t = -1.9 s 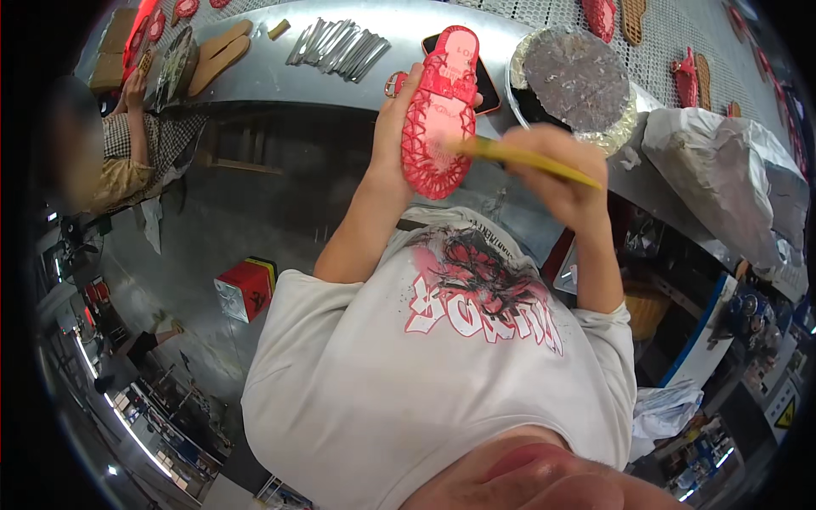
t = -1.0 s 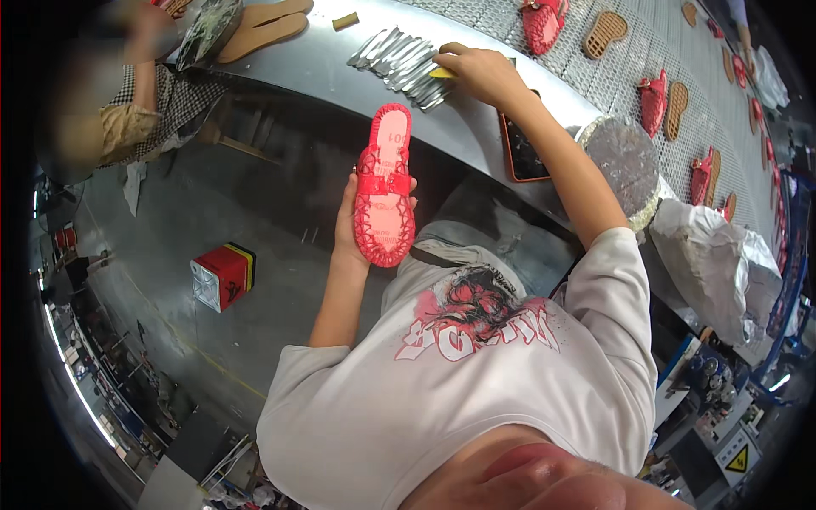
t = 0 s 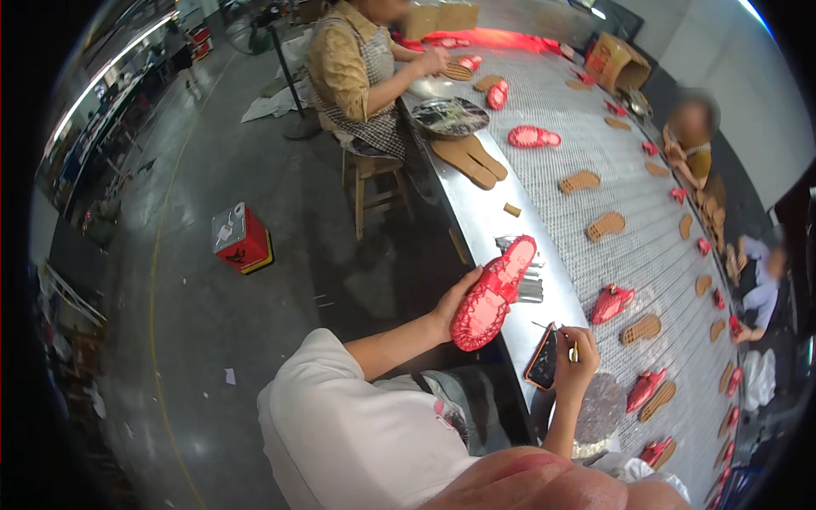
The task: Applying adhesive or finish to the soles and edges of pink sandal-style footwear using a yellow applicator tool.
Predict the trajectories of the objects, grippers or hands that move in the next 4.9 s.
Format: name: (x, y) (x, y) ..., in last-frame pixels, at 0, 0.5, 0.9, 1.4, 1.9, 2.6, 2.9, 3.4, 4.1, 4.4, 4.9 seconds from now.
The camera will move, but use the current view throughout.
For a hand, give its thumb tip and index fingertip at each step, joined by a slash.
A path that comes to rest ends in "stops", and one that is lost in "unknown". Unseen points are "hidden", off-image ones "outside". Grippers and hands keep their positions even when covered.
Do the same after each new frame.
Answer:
pink woven sandal with buckle: (493, 295) (506, 306) (515, 313) (511, 311) (510, 311) (508, 307) (509, 305) (507, 303) (505, 300) stops
yellow applicator brush: (574, 352) (602, 351) (603, 373) (589, 378) (581, 379) (576, 372) (575, 370) (572, 366) (572, 364) (571, 366) (556, 358)
thin metal shank strip: (546, 328) (580, 326) (583, 337) (568, 337) (562, 337) (555, 330) (554, 327) (551, 325) (552, 322) (551, 324) (543, 296)
left hand: (479, 264)/(511, 280) (500, 267)/(528, 283) (509, 269)/(537, 286) (504, 267)/(536, 286) stops
right hand: (559, 333)/(564, 329) (585, 333)/(593, 335) (589, 345)/(595, 352) (576, 350)/(582, 358) (570, 349)/(575, 359) (561, 343)/(569, 354) (560, 340)/(568, 351) (558, 338)/(565, 347) (558, 334)/(565, 346) (557, 334)/(564, 348) (546, 326)/(552, 329)

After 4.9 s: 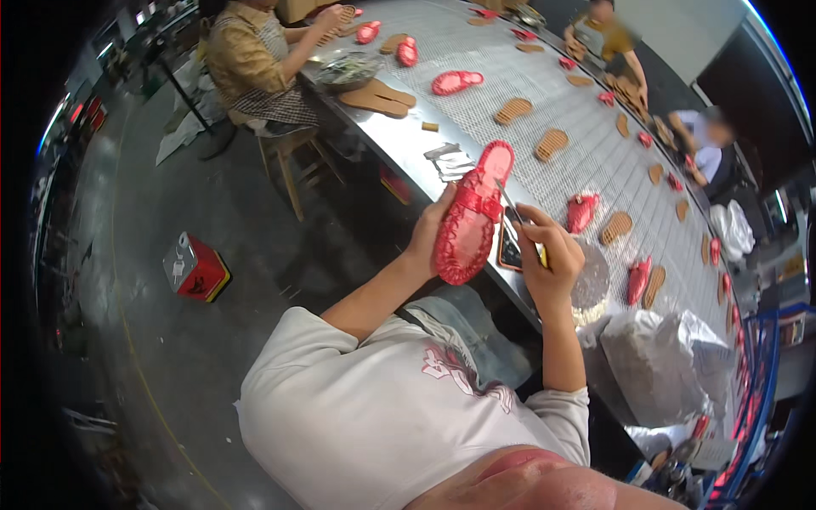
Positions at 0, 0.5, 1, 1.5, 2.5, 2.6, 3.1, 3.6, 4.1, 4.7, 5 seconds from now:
pink woven sandal with buckle: (474, 213) (484, 246) (496, 246) (500, 249) (540, 159) (548, 162) (555, 184) stops
yellow applicator brush: (542, 255) (521, 254) (518, 256) (515, 279) (519, 386) (518, 389) hidden hidden hidden (500, 394) (501, 391)
thin metal shank strip: (509, 201) (506, 203) (511, 211) (509, 223) (543, 143) hidden hidden hidden hidden hidden hidden
left hand: (451, 183)/(488, 192) (475, 204)/(497, 217) (481, 213)/(499, 226) (477, 230)/(492, 236) (537, 145)/(541, 149) (545, 150)/(544, 153) (538, 198)/(529, 199) (495, 224)/(485, 227) (491, 217)/(494, 223) (489, 191)/(490, 194) (468, 110)/(464, 105)
right hand: (521, 229)/(529, 229) (501, 243)/(506, 227) (505, 243)/(508, 228) (507, 264)/(505, 241) (513, 379)/(517, 379) (513, 381)/(515, 381) (493, 392)/(499, 403) (501, 392)/(502, 399) (493, 397)/(498, 402) (492, 397)/(493, 406) (489, 391)/(492, 404)

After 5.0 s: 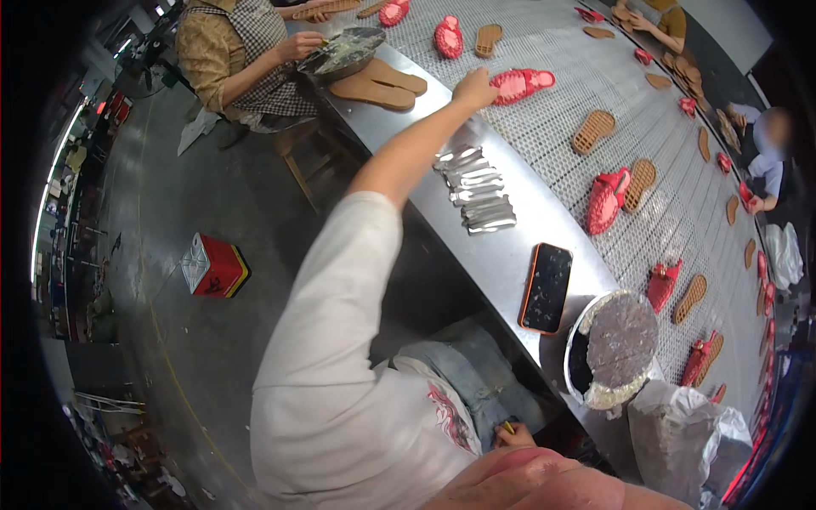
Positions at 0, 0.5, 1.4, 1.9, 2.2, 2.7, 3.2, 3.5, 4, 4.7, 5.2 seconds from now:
pink woven sandal with buckle: (520, 84) (547, 85) (561, 360) (544, 365) (538, 352) (504, 353) (512, 346) (499, 343) (508, 295) (534, 266) (529, 277)
yellow applicator brush: (509, 428) (512, 417) (523, 374) (507, 375) (509, 370) (509, 363) (512, 359) (509, 372) (519, 401) (620, 422) (587, 368)
left hand: (502, 93)/(497, 85) (531, 96)/(529, 94) (499, 379)/(507, 356) (498, 388)/(535, 310) (502, 382)/(530, 325) (515, 366)/(554, 297) (531, 339)/(563, 295) (526, 304)/(553, 274) (521, 246)/(544, 258) (521, 220)/(548, 240) (526, 234)/(549, 250)
right hand: (496, 427)/(496, 440) (507, 414)/(514, 416) (531, 357)/(544, 322) (496, 367)/(532, 317) (497, 355)/(526, 319) (474, 360)/(511, 316) (477, 355)/(508, 317) (495, 354)/(510, 323) (533, 380)/(513, 374) (628, 421)/(624, 409) (585, 363)/(587, 359)

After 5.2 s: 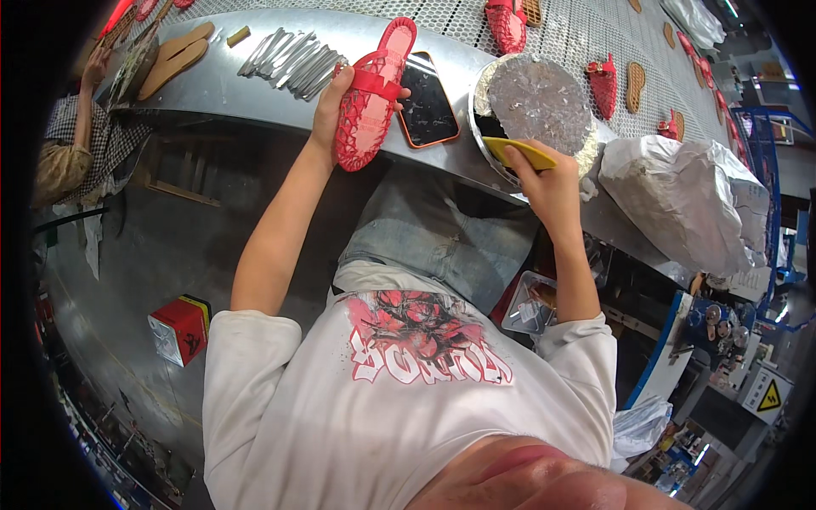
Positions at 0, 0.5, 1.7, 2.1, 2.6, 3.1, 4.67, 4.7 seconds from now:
pink woven sandal with buckle: (374, 96) (368, 96) (391, 158) (362, 160) (292, 193) (304, 206) (267, 147) (268, 150)
yellow applicator brush: (518, 153) (540, 142) (513, 121) (432, 197) (325, 29) (339, 29) (314, 160) (311, 160)
left hand: (347, 63)/(392, 66) (340, 67)/(391, 68) (375, 112)/(411, 119) (333, 123)/(374, 126) (257, 180)/(301, 161) (269, 195)/(307, 177) (208, 165)/(253, 117) (208, 165)/(253, 117)
right hand: (511, 149)/(512, 143) (550, 137)/(537, 129) (501, 129)/(496, 107) (439, 193)/(423, 170) (330, 25)/(316, 25) (342, 31)/(339, 26) (278, 155)/(282, 145) (281, 160)/(276, 146)

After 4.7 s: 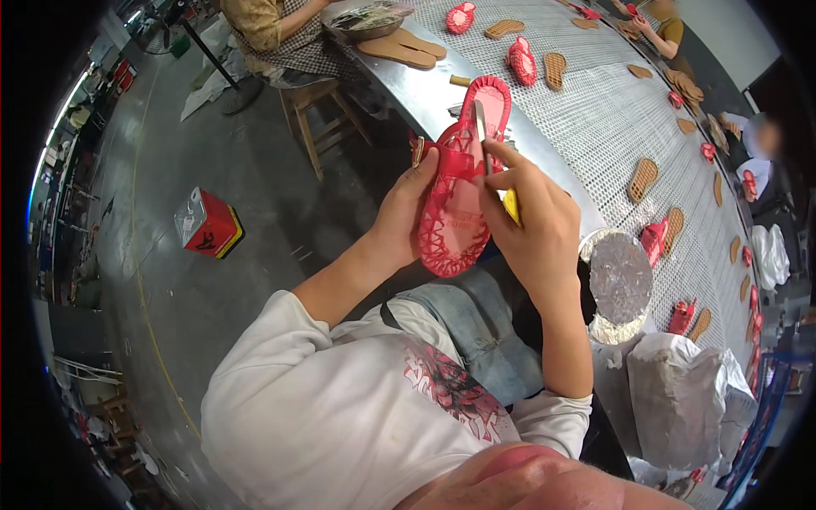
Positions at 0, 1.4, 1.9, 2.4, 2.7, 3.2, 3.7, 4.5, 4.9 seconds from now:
pink woven sandal with buckle: (464, 176) (422, 224) (422, 217) (422, 214) (428, 204) (452, 198) (486, 182) (621, 174) (624, 185)
yellow applicator brush: (510, 204) (509, 221) (516, 220) (516, 221) (506, 229) (506, 253) (509, 299) (517, 413) (521, 422)
thin metal shank strip: (483, 133) (490, 168) (500, 167) (496, 166) (498, 168) (484, 170) (485, 153) hidden hidden
left hand: (426, 145)/(468, 149) (450, 197)/(463, 192) (458, 200)/(471, 192) (459, 200)/(472, 194) (454, 195)/(469, 192) (441, 187)/(456, 181) (447, 171)/(463, 169) (599, 159)/(602, 158) (565, 77)/(557, 73)
right hand: (489, 188)/(503, 179) (491, 212)/(488, 192) (495, 209)/(496, 186) (498, 210)/(492, 185) (508, 221)/(491, 180) (497, 237)/(494, 205) (491, 275)/(505, 267) (514, 397)/(513, 404) (516, 403)/(516, 418)

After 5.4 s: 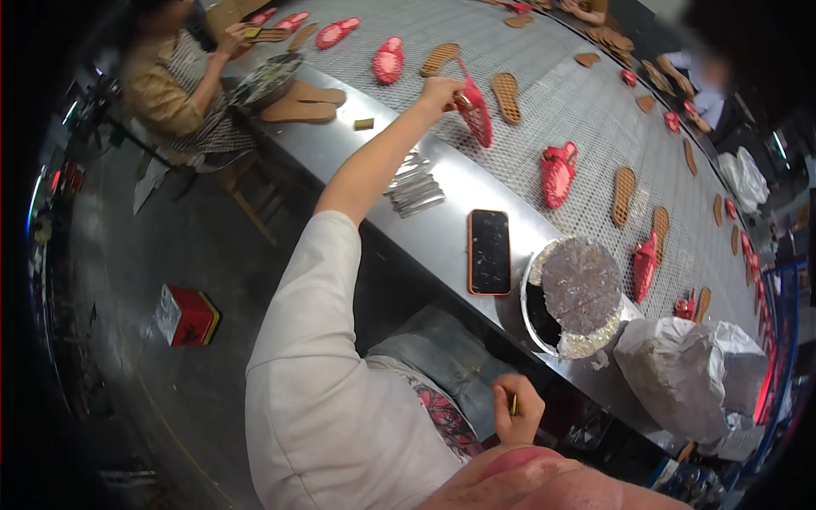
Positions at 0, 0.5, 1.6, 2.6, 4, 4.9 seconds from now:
pink woven sandal with buckle: (473, 108) (487, 173) (428, 330) (479, 315) (444, 233) (467, 293)
yellow applicator brush: (514, 404) (493, 355) (487, 338) (470, 374) (547, 323) (516, 331)
left hand: (461, 84)/(459, 88) (496, 159)/(478, 142) (449, 338)/(463, 326) (493, 319)/(509, 269) (421, 204)/(465, 213) (461, 252)/(490, 267)
right hand: (497, 387)/(501, 386) (473, 338)/(473, 328) (465, 360)/(474, 295) (481, 336)/(479, 311) (547, 319)/(550, 313) (503, 333)/(509, 316)

